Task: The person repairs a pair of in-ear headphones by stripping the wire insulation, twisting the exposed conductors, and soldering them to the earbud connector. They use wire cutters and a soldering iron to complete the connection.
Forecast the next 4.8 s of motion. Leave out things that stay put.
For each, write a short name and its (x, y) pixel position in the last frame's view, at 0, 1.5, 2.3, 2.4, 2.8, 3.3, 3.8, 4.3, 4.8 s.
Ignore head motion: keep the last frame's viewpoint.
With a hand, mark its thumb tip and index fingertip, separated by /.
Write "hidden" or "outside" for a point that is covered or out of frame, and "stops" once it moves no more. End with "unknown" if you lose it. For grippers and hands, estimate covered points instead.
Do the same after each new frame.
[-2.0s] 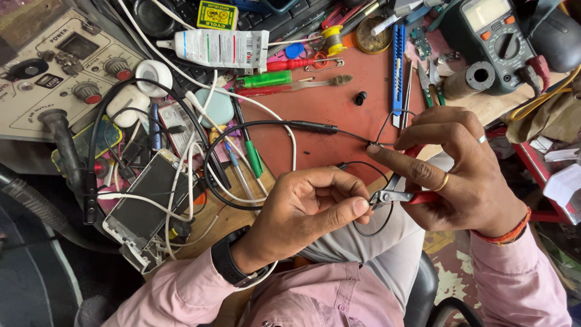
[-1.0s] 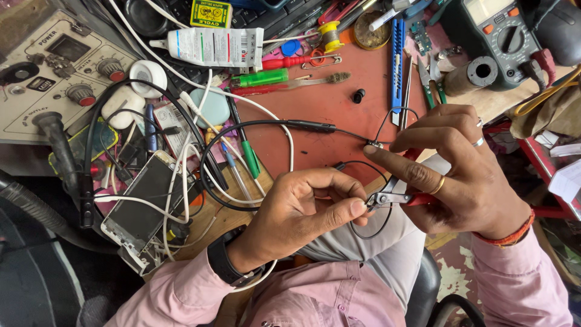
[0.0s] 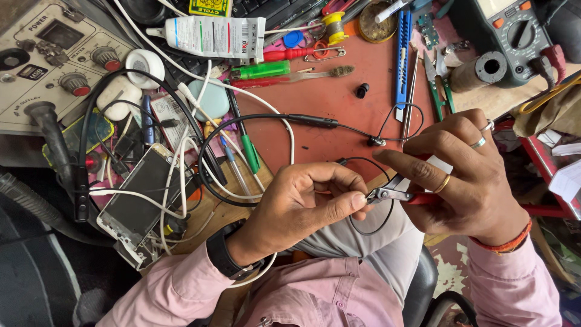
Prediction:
right hand: (411, 191)/(382, 151) (422, 200)/(383, 155) (420, 200)/(382, 153) (421, 200)/(381, 153) (419, 198)/(385, 153) (416, 195)/(388, 156) (420, 190)/(389, 157) (412, 189)/(386, 149) (408, 192)/(391, 148)

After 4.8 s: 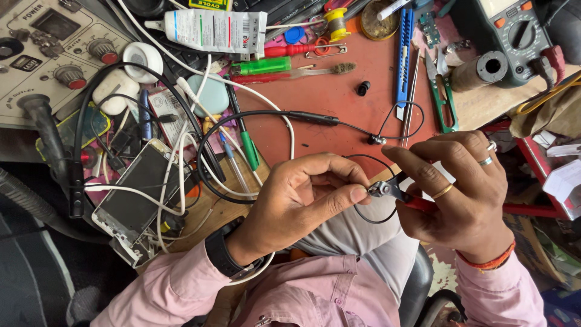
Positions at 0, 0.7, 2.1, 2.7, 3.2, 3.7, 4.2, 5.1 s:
red-handled wire stripper: (408, 198) (406, 198) (421, 135) (384, 64) (393, 58) stops
left hand: (358, 196)/(364, 186) (356, 194)/(363, 184) (342, 168)/(345, 159) (346, 174)/(354, 169) (351, 184)/(361, 179) (355, 196)/(361, 188) (347, 183)/(365, 182) (344, 182)/(369, 173)
right hand: (408, 192)/(392, 147) (412, 190)/(395, 153) (425, 139)/(428, 91) (375, 64)/(400, 25) (371, 184)/(381, 173) (366, 216)/(380, 206) (436, 114)/(461, 101) (440, 120)/(469, 117)

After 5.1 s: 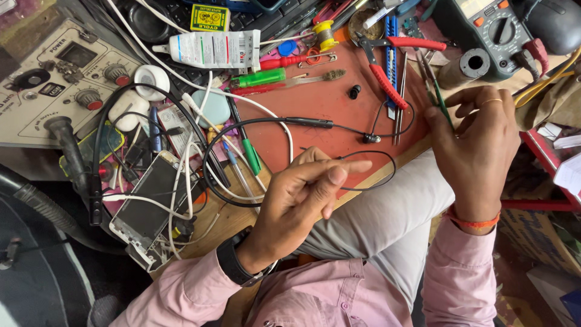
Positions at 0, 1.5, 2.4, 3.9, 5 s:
green thread snips: (436, 93) (366, 196) (429, 92) hidden (435, 103)
round tin of soldering flux: (366, 26) (366, 26) (366, 26) (343, 44) (409, 120)
black neckband earphones: (307, 122) (306, 122) (307, 122) (303, 122) (318, 103)
left hand: (337, 176)/(363, 167) (346, 191)/(348, 180) (331, 169)/(338, 150) (340, 179)/(346, 162) (284, 146)/(274, 135)
right hand: (432, 115)/(460, 110) (373, 210)/(367, 203) (426, 111)/(449, 80) (352, 49)/(372, 14) (409, 148)/(408, 96)

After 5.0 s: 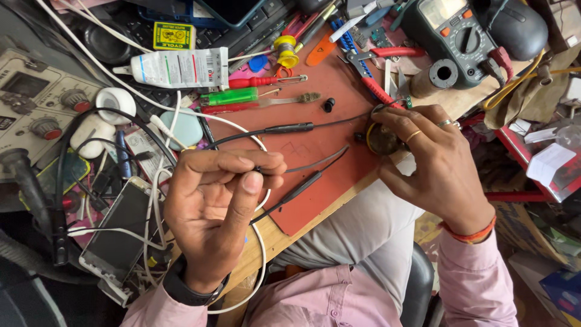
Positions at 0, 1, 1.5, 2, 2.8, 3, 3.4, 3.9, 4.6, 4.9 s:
round tin of soldering flux: (382, 138) (374, 145) (373, 84) (380, 74) stops
small black earbud shell: (329, 105) (329, 105) (329, 105) (336, 130) (340, 181) (340, 182) (342, 190) (342, 185) (334, 176) (311, 155)
left hand: (255, 176)/(244, 167) (322, 183)/(317, 162) (333, 177)/(328, 170) (314, 172)/(310, 158) (327, 189)/(325, 168) (325, 189)/(325, 168) (325, 197)/(329, 182) (333, 196)/(338, 176) (327, 185)/(326, 166) (305, 165)/(305, 149)
right hand: (385, 163)/(380, 113) (383, 169)/(369, 127) (370, 103)/(379, 64) (349, 130)/(342, 122) (340, 179)/(355, 169) (341, 184)/(357, 171) (340, 191)/(355, 183) (370, 191)/(377, 180) (374, 154)/(365, 141) (352, 177)/(337, 159)

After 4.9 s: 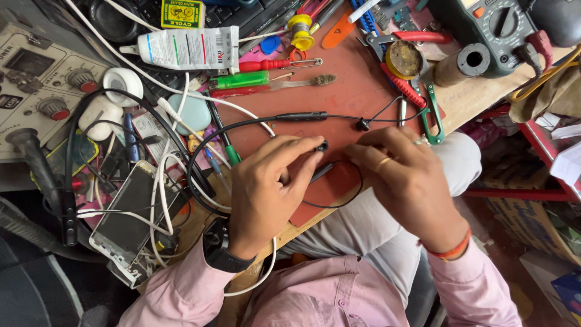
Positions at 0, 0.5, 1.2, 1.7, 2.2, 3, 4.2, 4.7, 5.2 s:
round tin of soldering flux: (403, 59) (403, 59) (395, 55) (364, 76) (350, 76) (351, 80) stops
small black earbud shell: (322, 145) (314, 146) hidden hidden (306, 147) stops
left hand: (316, 155)/(316, 138) (308, 154)/(309, 137) (311, 157)/(309, 137) (312, 164)/(309, 145) (321, 173)/(317, 157) (324, 177)/(316, 143) (326, 185)/(326, 157) (324, 202)/(336, 151) (330, 189)/(333, 170)
right hand: (365, 169)/(350, 151) (431, 110)/(434, 93) (398, 74)/(401, 54) (363, 104)/(382, 69) (354, 98)/(357, 64) (375, 83)/(377, 69) outside/(573, 194) (444, 164)/(465, 137) (368, 108)/(356, 74)

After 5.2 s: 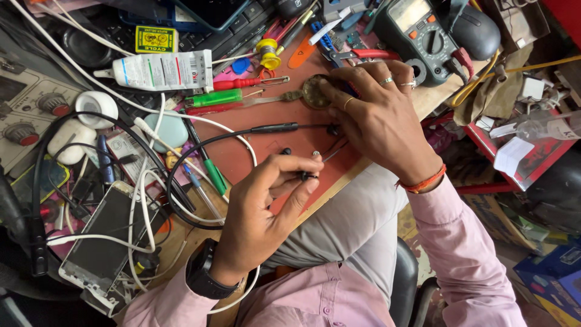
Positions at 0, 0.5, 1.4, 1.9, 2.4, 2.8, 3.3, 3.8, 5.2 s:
left hand: (311, 184)/(312, 167) (311, 181)/(311, 167) (314, 189)/(310, 174) (312, 188)/(308, 175) (319, 194)/(313, 182) (319, 195)/(315, 183) (321, 200)/(318, 190) (325, 206)/(320, 199) (325, 205)/(317, 197)
right hand: (336, 115)/(323, 86) (331, 103)/(326, 75) (335, 106)/(323, 71) (343, 107)/(340, 79) (338, 189)/(346, 171) (335, 187)/(345, 180) (342, 192)/(350, 183) (345, 197)/(352, 191) (341, 204)/(345, 199)

